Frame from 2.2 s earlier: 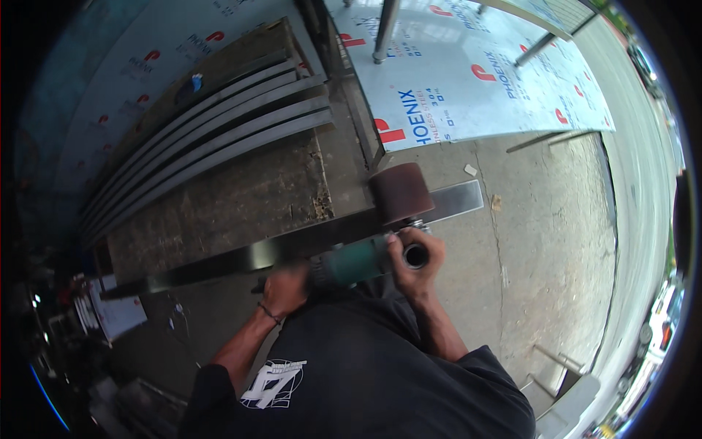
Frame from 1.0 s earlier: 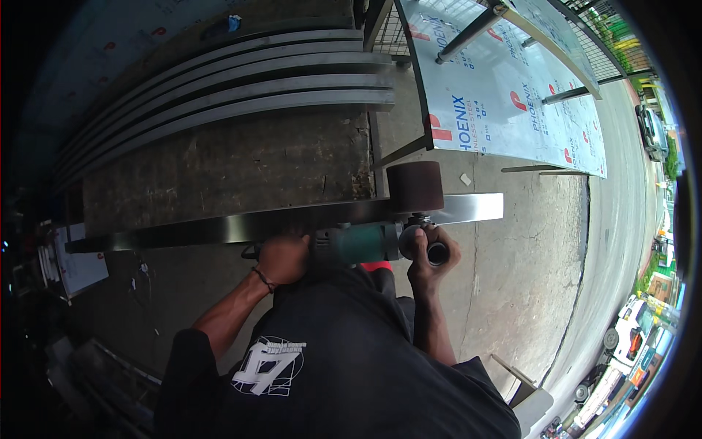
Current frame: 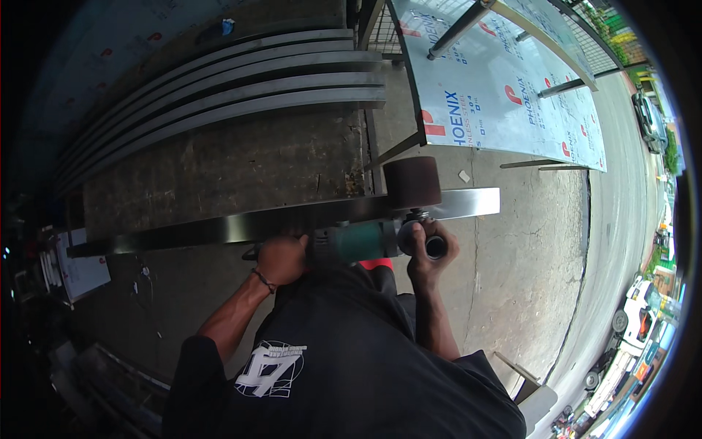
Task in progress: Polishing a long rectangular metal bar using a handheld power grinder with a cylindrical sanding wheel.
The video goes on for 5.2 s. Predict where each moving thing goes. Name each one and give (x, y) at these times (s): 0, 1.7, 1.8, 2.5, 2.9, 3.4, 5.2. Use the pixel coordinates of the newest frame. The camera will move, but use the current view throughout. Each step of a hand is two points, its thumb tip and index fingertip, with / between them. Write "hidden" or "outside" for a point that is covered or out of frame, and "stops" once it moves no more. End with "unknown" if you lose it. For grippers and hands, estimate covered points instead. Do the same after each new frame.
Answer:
green power grinder with cylindrical sanding wheel: (362, 240) (378, 237) (386, 236) (408, 233) (348, 243) (437, 225) (443, 240)
left hand: (303, 263)/(301, 234) (318, 261)/(311, 230) (323, 259)/(318, 229) (349, 256)/(341, 223) (279, 259)/(282, 235) (367, 241)/(368, 215) (386, 252)/(383, 223)
right hand: (418, 219)/(425, 240) (422, 229)/(429, 237) (431, 228)/(436, 235) (458, 220)/(465, 233) (391, 238)/(404, 244) (492, 213)/(494, 227) (492, 232)/(498, 244)

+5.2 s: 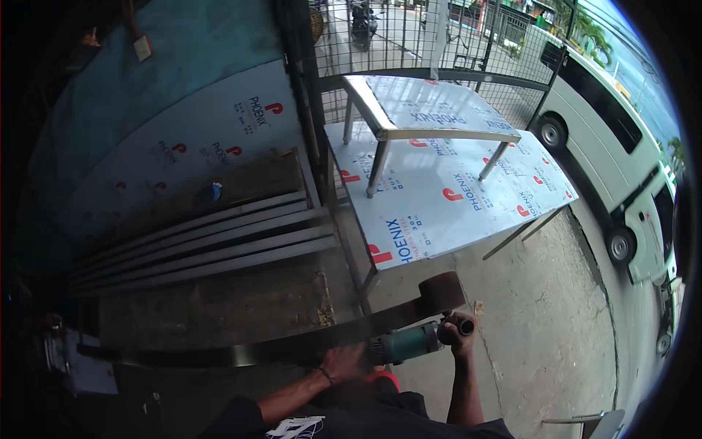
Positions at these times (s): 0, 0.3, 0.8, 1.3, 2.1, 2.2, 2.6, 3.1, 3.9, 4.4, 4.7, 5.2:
green power grinder with cylindrical sanding wheel: (409, 342) (353, 366) (332, 369) (414, 342) (332, 379) (346, 375) (414, 356) (353, 384) (404, 356) (393, 357) (345, 376) (359, 375)
left hand: (366, 365)/(360, 343) (311, 385)/(310, 362) (293, 391)/(288, 370) (359, 367)/(365, 345) (281, 397)/(287, 377) (294, 394)/(299, 375) (357, 374)/(362, 360) (304, 401)/(312, 380) (347, 377)/(353, 359) (343, 377)/(346, 357) (309, 396)/(304, 376) (314, 394)/(312, 379)
right hand: (446, 320)/(457, 328) (385, 352)/(397, 360) (365, 362)/(375, 365) (455, 314)/(463, 319) (361, 379)/(375, 381) (380, 371)/(393, 374) (462, 337)/(468, 338) (391, 381)/(401, 381) (451, 344)/(458, 347) (440, 342)/(448, 346) (382, 368)/(393, 368) (395, 364)/(407, 366)

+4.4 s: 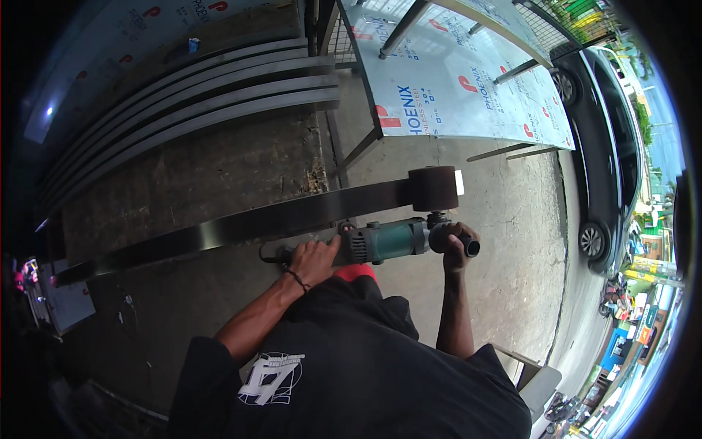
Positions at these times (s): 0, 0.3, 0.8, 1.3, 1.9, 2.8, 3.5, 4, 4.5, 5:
green power grinder with cylindrical sanding wheel: (393, 239) (337, 257) (354, 257) (411, 238) (423, 232) (397, 243) (412, 236) (400, 235) (336, 254) (299, 271)
left hand: (329, 258)/(335, 234) (290, 280)/(285, 255) (296, 278)/(294, 259) (353, 268)/(345, 241) (375, 265)/(353, 232) (340, 274)/(328, 247) (345, 269)/(342, 240) (344, 266)/(332, 237) (293, 277)/(280, 253) (247, 291)/(249, 266)
right hand: (450, 233)/(455, 239) (388, 252)/(397, 253) (406, 249)/(413, 253) (463, 226)/(466, 232) (476, 221)/(477, 228) (459, 237)/(465, 239) (463, 221)/(467, 227) (453, 220)/(460, 230) (382, 243)/(396, 250) (336, 268)/(350, 270)

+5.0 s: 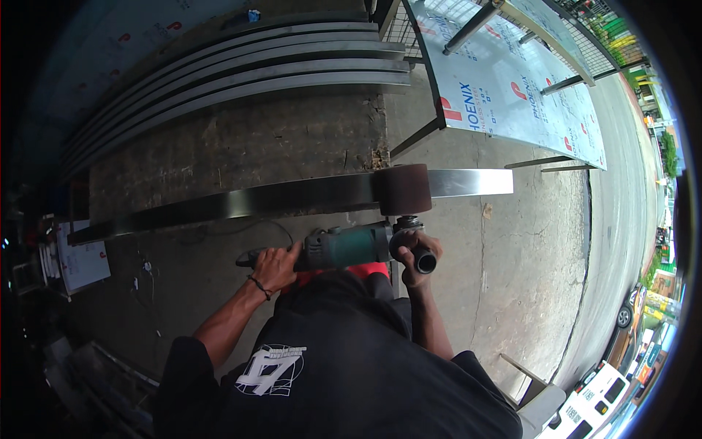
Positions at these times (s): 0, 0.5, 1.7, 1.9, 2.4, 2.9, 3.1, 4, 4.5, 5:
green power grinder with cylindrical sanding wheel: (354, 246) (423, 223) (424, 250) (404, 252) (461, 228) (415, 238) (374, 245) (446, 223) (367, 238) (261, 252)
left hand: (290, 264)/(296, 239) (363, 244)/(361, 223) (354, 274)/(360, 250) (334, 277)/(339, 251) (396, 243)/(399, 222) (347, 251)/(356, 226) (312, 261)/(318, 235) (376, 235)/(383, 213) (301, 250)/(309, 231) (215, 263)/(224, 242)
right hand: (400, 243)/(411, 247) (481, 210)/(484, 218) (477, 242)/(480, 245) (459, 245)/(464, 249) (516, 219)/(516, 226) (475, 234)/(477, 241) (432, 244)/(436, 242) (507, 209)/(505, 220) (429, 228)/(434, 238) (290, 252)/(304, 250)

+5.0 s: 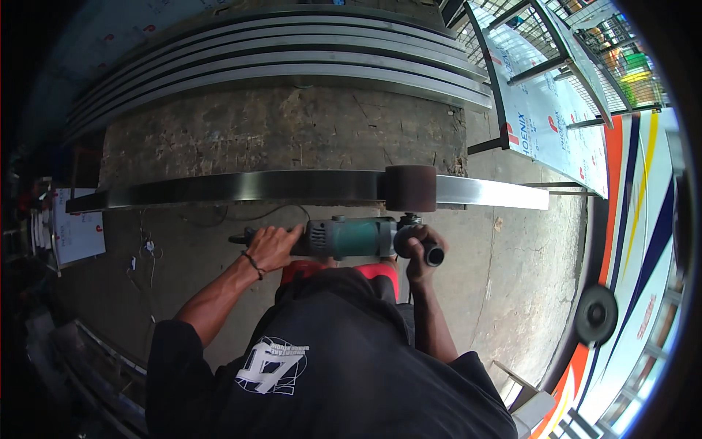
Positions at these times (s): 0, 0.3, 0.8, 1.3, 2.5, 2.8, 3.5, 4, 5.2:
green power grinder with cylindrical sanding wheel: (358, 237) (337, 237) (452, 230) (499, 226) (480, 230) (502, 228) (454, 235) (407, 244) (515, 231)
left hand: (284, 246)/(296, 224) (264, 248)/(278, 224) (381, 238)/(390, 218) (439, 229)/(447, 213) (417, 235)/(425, 219) (446, 227)/(453, 213) (391, 236)/(403, 218) (342, 247)/(353, 229) (463, 227)/(468, 215)
right hand: (409, 238)/(414, 238) (386, 237)/(396, 241) (505, 227)/(502, 234) (544, 221)/(543, 229) (528, 230)/(526, 236) (546, 227)/(545, 234) (509, 241)/(508, 244) (466, 251)/(466, 249) (556, 237)/(553, 240)

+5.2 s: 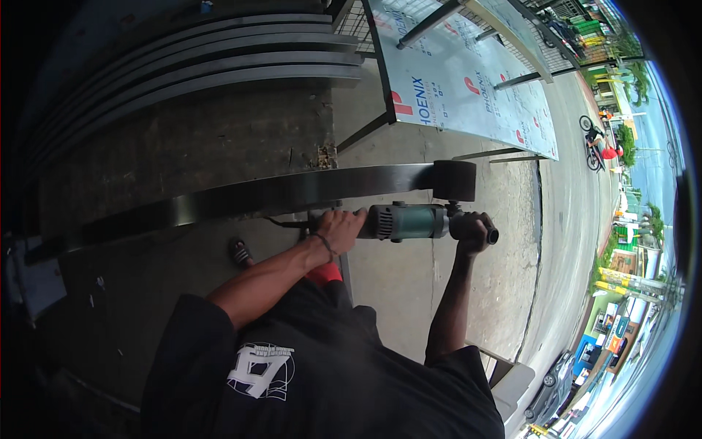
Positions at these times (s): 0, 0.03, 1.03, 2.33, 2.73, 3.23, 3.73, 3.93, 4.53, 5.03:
green power grinder with cylindrical sanding wheel: (416, 221) (419, 220) (311, 239) (151, 264) (114, 266) (90, 269) (78, 268) (78, 267) (115, 268) (189, 277)
left hand: (347, 226)/(354, 211) (351, 225)/(358, 209) (254, 246)/(260, 228) (128, 265)/(132, 254) (105, 264)/(110, 251) (86, 273)/(87, 255) (78, 276)/(77, 260) (78, 276)/(77, 257) (107, 274)/(105, 249) (153, 274)/(155, 248)
right hand: (477, 220)/(473, 224) (478, 219)/(474, 222) (382, 234)/(382, 240) (168, 248)/(176, 256) (109, 262)/(121, 268) (79, 269)/(88, 270) (65, 266)/(73, 269) (66, 263)/(73, 265) (108, 269)/(118, 271) (206, 270)/(219, 279)

